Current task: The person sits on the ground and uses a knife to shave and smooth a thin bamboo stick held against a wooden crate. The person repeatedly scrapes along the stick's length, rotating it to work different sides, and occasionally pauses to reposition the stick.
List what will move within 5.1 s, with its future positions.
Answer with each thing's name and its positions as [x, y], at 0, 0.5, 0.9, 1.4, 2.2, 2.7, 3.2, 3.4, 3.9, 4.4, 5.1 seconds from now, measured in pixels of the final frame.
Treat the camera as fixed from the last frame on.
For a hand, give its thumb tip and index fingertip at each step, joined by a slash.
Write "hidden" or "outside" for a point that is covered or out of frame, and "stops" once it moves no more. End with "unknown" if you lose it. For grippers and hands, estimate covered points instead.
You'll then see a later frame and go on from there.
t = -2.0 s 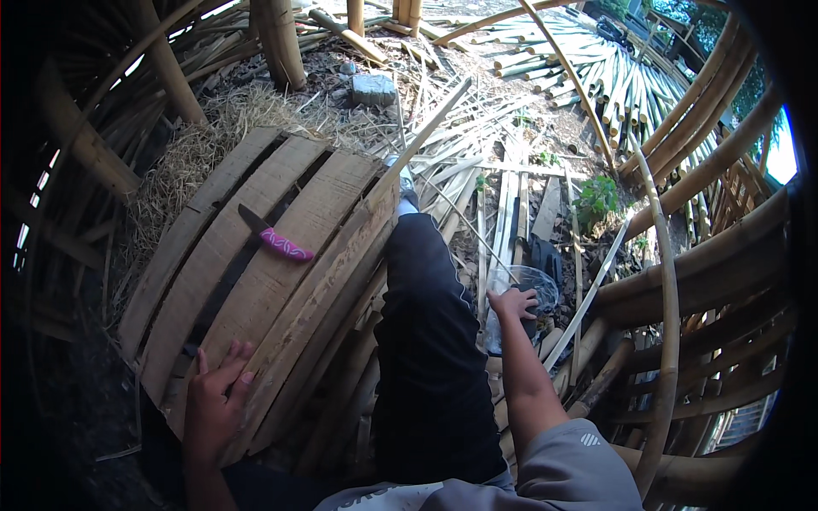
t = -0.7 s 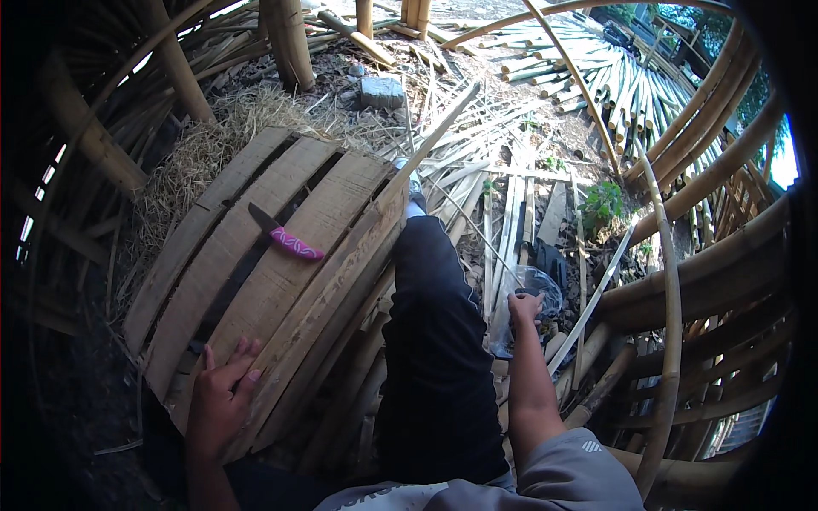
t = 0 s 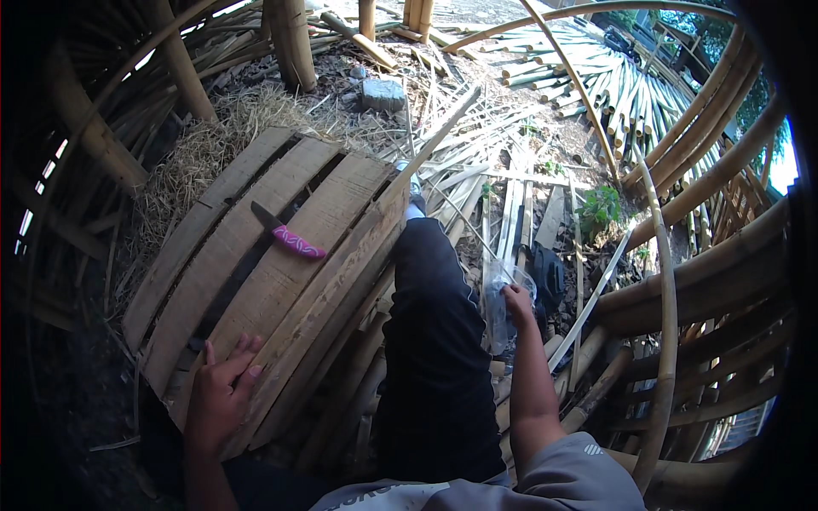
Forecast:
pink-handled knife: [284, 234] [284, 234] [284, 234] [295, 229] [277, 192] [273, 229] [273, 237] [281, 214] [302, 209] [300, 205] [278, 228]
thin bamboo stick: [351, 243] [345, 254] [255, 314] [195, 259] [250, 288] [247, 293] [246, 297] [251, 297] [261, 281] [260, 282] [264, 290]
left hand: [256, 370]/[259, 348] [265, 367]/[267, 349] [225, 365]/[223, 345] [183, 364]/[183, 361] [240, 349]/[234, 333] [236, 340]/[236, 335] [234, 343]/[238, 339] [240, 352]/[240, 342] [246, 348]/[245, 329] [247, 348]/[243, 329] unknown
right hand: [503, 289]/[500, 293] [505, 262]/[507, 266] [275, 111]/[303, 122] [296, 233]/[327, 222] [292, 189]/[298, 184] [283, 213]/[292, 214] [288, 223]/[299, 224] [294, 210]/[311, 214] [310, 203]/[340, 213] [307, 204]/[335, 215] [283, 234]/[316, 241]

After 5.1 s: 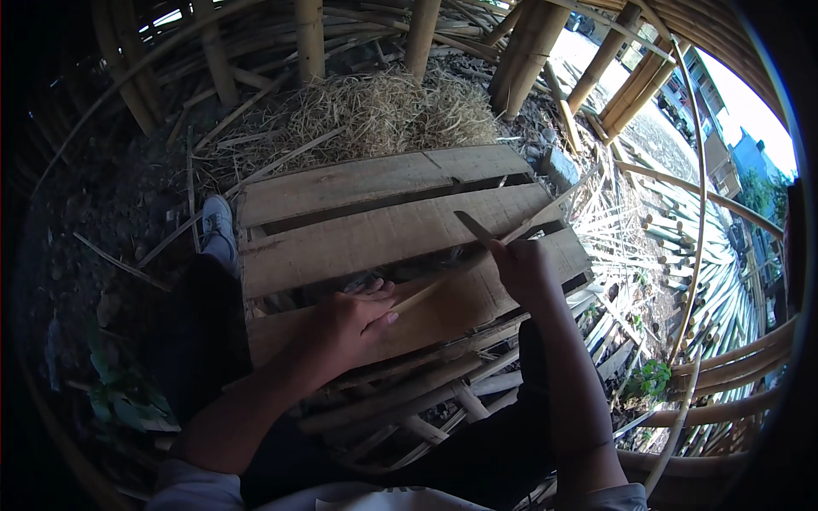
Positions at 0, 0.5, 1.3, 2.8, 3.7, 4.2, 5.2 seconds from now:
pink-handled knife: [492, 244] [454, 277] [491, 248] [468, 258] [447, 272] [463, 233] [498, 224]
thin bamboo stick: [449, 284] [448, 291] [438, 284] [434, 285] [436, 281] [435, 258] [439, 268]
right hand: [483, 248]/[497, 272] [465, 268]/[477, 285] [480, 252]/[488, 278] [457, 263]/[471, 289] [450, 284]/[455, 274] [484, 235]/[474, 233] [499, 221]/[508, 248]

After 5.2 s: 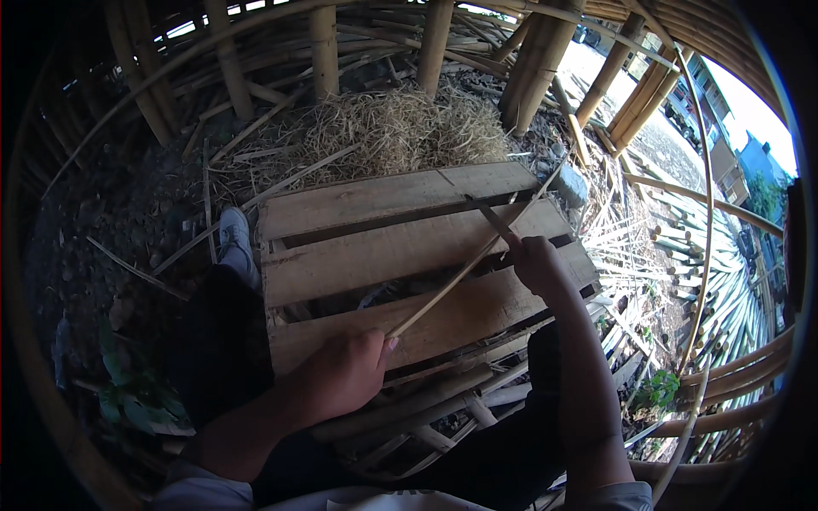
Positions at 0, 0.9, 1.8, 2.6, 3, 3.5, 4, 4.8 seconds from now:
pink-handled knife: [510, 239] [474, 263] [471, 260] [466, 261] [452, 271] [476, 261] [422, 309] [456, 273]
right hand: [511, 236]/[520, 263] [482, 252]/[496, 279] [461, 270]/[473, 296] [465, 267]/[475, 293] [449, 274]/[463, 305] [469, 268]/[484, 297] [433, 296]/[449, 325] [449, 286]/[464, 316]

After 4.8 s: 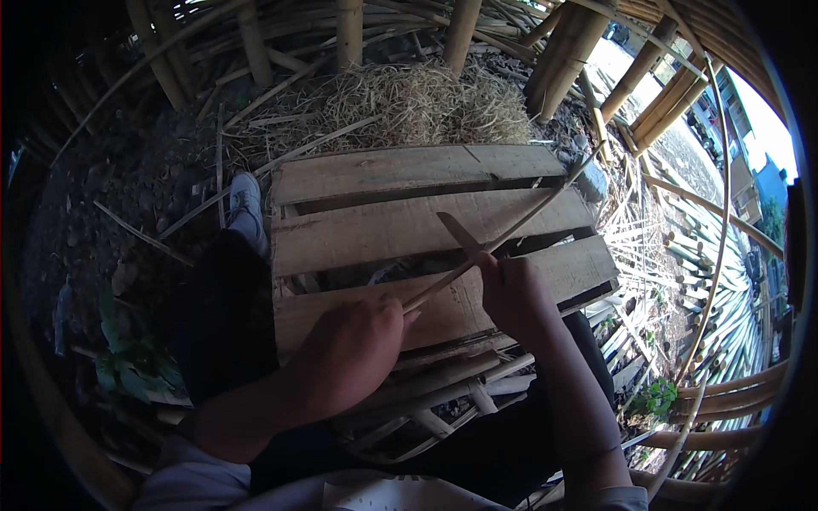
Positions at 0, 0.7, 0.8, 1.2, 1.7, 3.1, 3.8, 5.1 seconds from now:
pink-handled knife: [478, 253] [482, 242] [489, 234] [494, 220] [514, 210] [536, 219] [523, 222] [489, 248]
thin bamboo stick: [467, 267] [477, 256] [473, 258] [475, 256] [473, 235] [493, 249] [487, 263] [490, 258]
left hand: [411, 316]/[387, 332] [420, 325]/[400, 340] [424, 327]/[409, 336] [433, 304]/[455, 344] [422, 285]/[430, 323] [423, 291]/[421, 329] [414, 302]/[399, 342] [423, 295]/[409, 336]
right hand: [471, 266]/[481, 299] [462, 250]/[480, 276] [467, 243]/[478, 268] [473, 228]/[479, 258] [521, 211]/[517, 234] [532, 216]/[538, 256] [521, 224]/[526, 250] [505, 236]/[509, 267]

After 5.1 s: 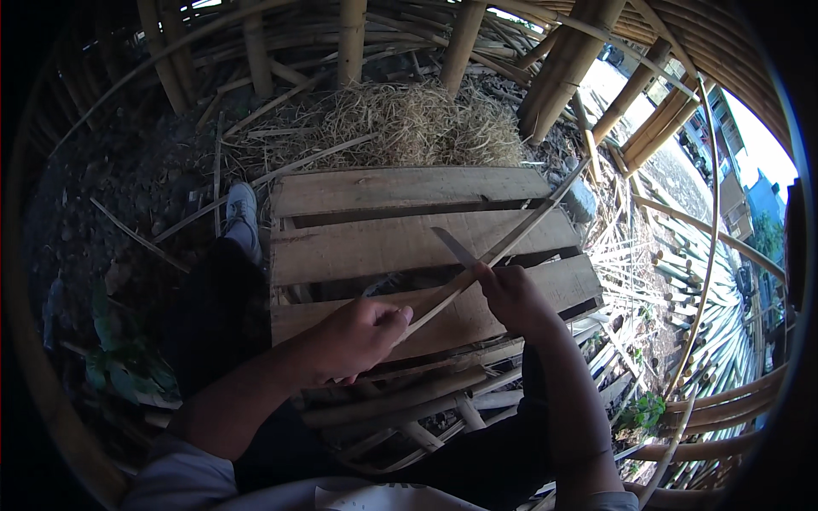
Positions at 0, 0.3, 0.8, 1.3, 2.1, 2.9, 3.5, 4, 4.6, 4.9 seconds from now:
pink-handled knife: [473, 264] [472, 265] [497, 240] [505, 237] [497, 247] [504, 237] [521, 240] [465, 266] [444, 282] [440, 290]
left hand: [409, 308]/[396, 347] [408, 307]/[397, 344] [399, 298]/[402, 334] [397, 301]/[399, 339] [405, 301]/[408, 337] [406, 302]/[411, 338] [400, 298]/[404, 336] [400, 298]/[403, 335] [397, 302]/[404, 338] [399, 302]/[414, 335]
right hand: [488, 254]/[493, 283] [488, 253]/[493, 280] [492, 246]/[494, 277] [501, 239]/[505, 273] [499, 243]/[504, 277] [503, 241]/[508, 276] [512, 239]/[517, 274] [476, 267]/[481, 294] [460, 280]/[469, 311] [460, 281]/[464, 308]

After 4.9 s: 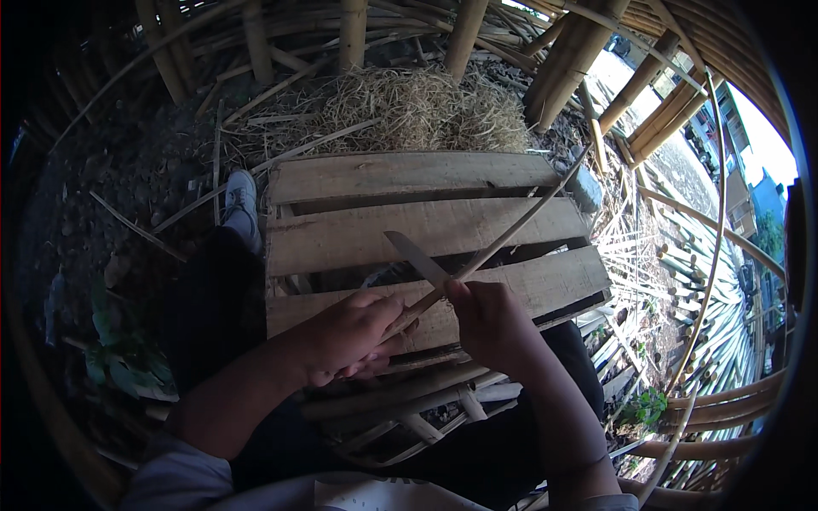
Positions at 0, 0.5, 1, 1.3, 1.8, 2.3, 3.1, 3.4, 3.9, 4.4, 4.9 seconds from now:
pink-handled knife: [444, 281] [454, 274] [462, 269] [447, 269] [522, 255] [520, 264] [572, 230] [492, 244] [581, 204] [579, 233] [583, 230]
thin bamboo stick: [468, 271] [470, 269] [464, 266] [459, 265] [451, 256] [454, 252] [449, 238] [439, 230] [460, 240] [474, 247] [473, 247]
left hand: [401, 294]/[417, 329] [391, 308]/[415, 314] [392, 306]/[417, 312] [390, 298]/[414, 308] [382, 284]/[403, 296] [385, 284]/[405, 292] [369, 279]/[406, 287] [369, 272]/[403, 277] [382, 284]/[414, 293] [384, 295]/[412, 303] [384, 290]/[417, 305]
right hand: [465, 272]/[469, 300] [458, 283]/[461, 319] [458, 283]/[463, 319] [458, 272]/[457, 315] [529, 260]/[525, 270] [527, 277]/[521, 264] [567, 240]/[560, 227] [529, 260]/[507, 239] [591, 228]/[585, 209] [593, 261]/[582, 230] [596, 256]/[591, 231]

